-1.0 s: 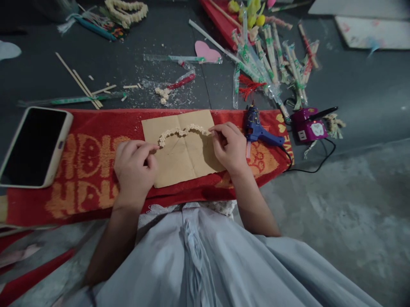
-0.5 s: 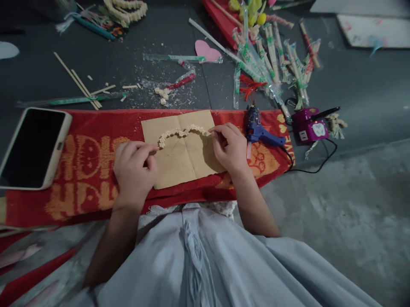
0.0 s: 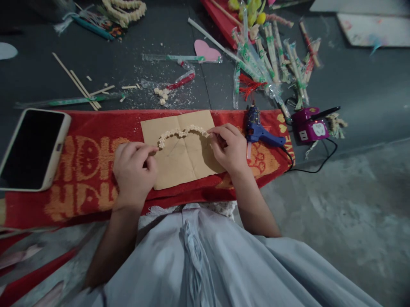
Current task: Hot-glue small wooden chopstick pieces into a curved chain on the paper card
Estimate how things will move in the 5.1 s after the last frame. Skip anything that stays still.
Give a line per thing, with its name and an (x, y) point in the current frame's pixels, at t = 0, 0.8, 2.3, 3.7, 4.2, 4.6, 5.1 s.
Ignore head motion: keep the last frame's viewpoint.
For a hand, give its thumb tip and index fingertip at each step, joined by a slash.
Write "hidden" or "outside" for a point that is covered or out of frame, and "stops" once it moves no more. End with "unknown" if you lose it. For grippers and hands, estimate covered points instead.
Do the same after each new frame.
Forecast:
small flower-shaped wooden chopstick piece: hidden hidden hidden hidden (132, 86) (131, 91) (129, 98)
left hand: (146, 155)/(158, 152) (146, 156)/(158, 153) (147, 154)/(160, 152) (136, 77)/(136, 87) (134, 81)/(131, 96) (140, 92)/(137, 104) (131, 96)/(129, 106)
right hand: (211, 135)/(205, 136) (212, 135)/(205, 138) (214, 135)/(205, 137) (212, 136)/(204, 137) (199, 125)/(191, 127) (149, 97)/(147, 99) (173, 75)/(171, 78)

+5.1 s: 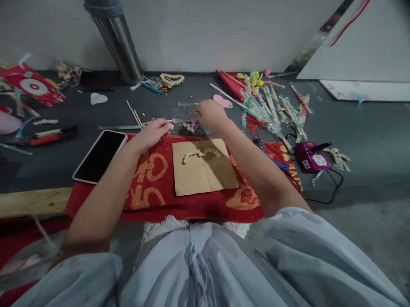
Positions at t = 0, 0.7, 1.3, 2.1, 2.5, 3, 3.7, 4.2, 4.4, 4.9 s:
small flower-shaped wooden chopstick piece: (171, 126) (170, 133) (168, 133) (166, 133) (171, 135) (168, 144) (175, 163) (189, 172) (197, 175) (221, 166)
left hand: (172, 125)/(170, 131) (172, 138)/(169, 134) (180, 145)/(176, 141) (167, 129)/(167, 134) (173, 133)/(170, 137) (171, 146)/(167, 141) (179, 165)/(173, 162) (191, 175)/(186, 172) (193, 177)/(195, 177) (200, 140)/(203, 139)
right hand: (200, 114)/(198, 116) (211, 114)/(201, 111) (179, 140)/(175, 146) (187, 131)/(180, 132) (169, 139)/(180, 145) (210, 113)/(203, 114) (201, 152)/(197, 155) (188, 177)/(189, 174) (193, 177)/(193, 175) (222, 167)/(219, 167)

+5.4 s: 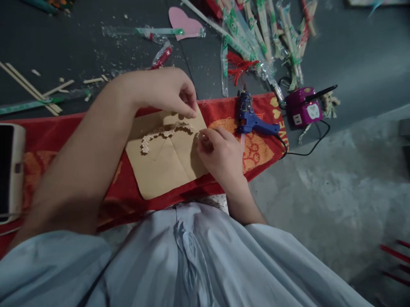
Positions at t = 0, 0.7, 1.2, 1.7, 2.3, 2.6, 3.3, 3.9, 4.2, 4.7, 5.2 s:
left hand: (187, 115)/(188, 112) (185, 125)/(189, 120) (190, 125)/(194, 118) (200, 114)/(194, 107) (194, 125)/(189, 124) (197, 124)/(190, 126) (196, 121)/(191, 125) (196, 119)/(193, 125) (201, 118)/(193, 124) (201, 117)/(191, 125) (196, 117)/(193, 123)

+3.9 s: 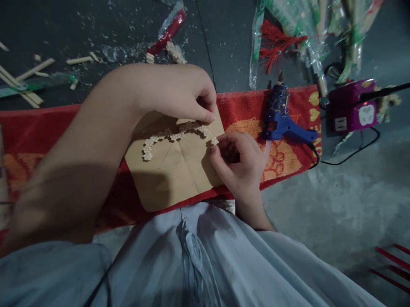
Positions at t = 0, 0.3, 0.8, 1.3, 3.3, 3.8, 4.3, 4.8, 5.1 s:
small flower-shaped wooden chopstick piece: (215, 142) (214, 142) (214, 142) (213, 142) (208, 149) (212, 148) (206, 149) hidden hidden
left hand: (210, 119)/(206, 124) (219, 119)/(206, 122) (220, 118)/(202, 124) (211, 117)/(205, 122) unknown
right hand: (217, 146)/(215, 146) (216, 147)/(214, 147) (214, 147)/(213, 146) (215, 148)/(213, 146) (209, 152)/(210, 151) (212, 153)/(213, 152) (209, 154)/(208, 151) (194, 137)/(189, 129) (195, 133)/(189, 126)

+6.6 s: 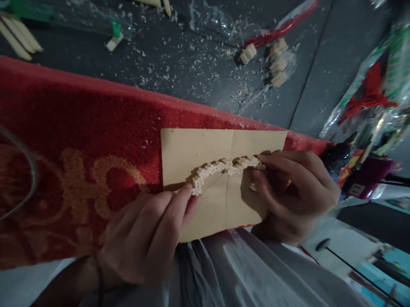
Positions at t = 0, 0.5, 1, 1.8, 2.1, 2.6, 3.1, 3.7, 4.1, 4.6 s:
small flower-shaped wooden chopstick piece: (253, 186) (253, 186) (253, 186) (253, 186) (253, 186) (253, 186) (261, 181) (266, 176) stops
left hand: (181, 196)/(188, 189) (183, 192)/(185, 186) (185, 201)/(182, 188) (248, 161)/(244, 149) (250, 160)/(239, 144) (250, 158)/(238, 144) (245, 159)/(242, 147) (244, 159)/(236, 144) (251, 160)/(234, 143) (252, 160)/(235, 143)
right hand: (254, 168)/(254, 160) (252, 169)/(254, 160) (270, 171)/(273, 165) (279, 176)/(272, 174) (278, 173)/(265, 178) (277, 183)/(270, 183) (272, 184)/(261, 185) (276, 179)/(267, 178) stops

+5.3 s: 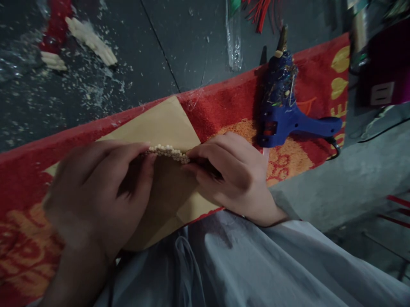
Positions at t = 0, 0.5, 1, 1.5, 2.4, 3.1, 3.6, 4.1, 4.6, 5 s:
left hand: (149, 157)/(144, 145) (147, 158)/(145, 144) (148, 157)/(146, 146) (150, 159)/(145, 146) (145, 140)/(141, 132) (171, 146)/(165, 141) (176, 144)/(155, 137) (176, 144)/(156, 140) (171, 150)/(162, 145) (175, 154)/(169, 150)
right hand: (186, 158)/(188, 160) (185, 161)/(187, 163) (187, 160)/(190, 166) (187, 161)/(188, 164) (185, 165)/(192, 167) (179, 168)/(188, 167) (178, 169)/(188, 163) (180, 167)/(187, 163) (176, 170)/(186, 164) (180, 166)/(187, 165)

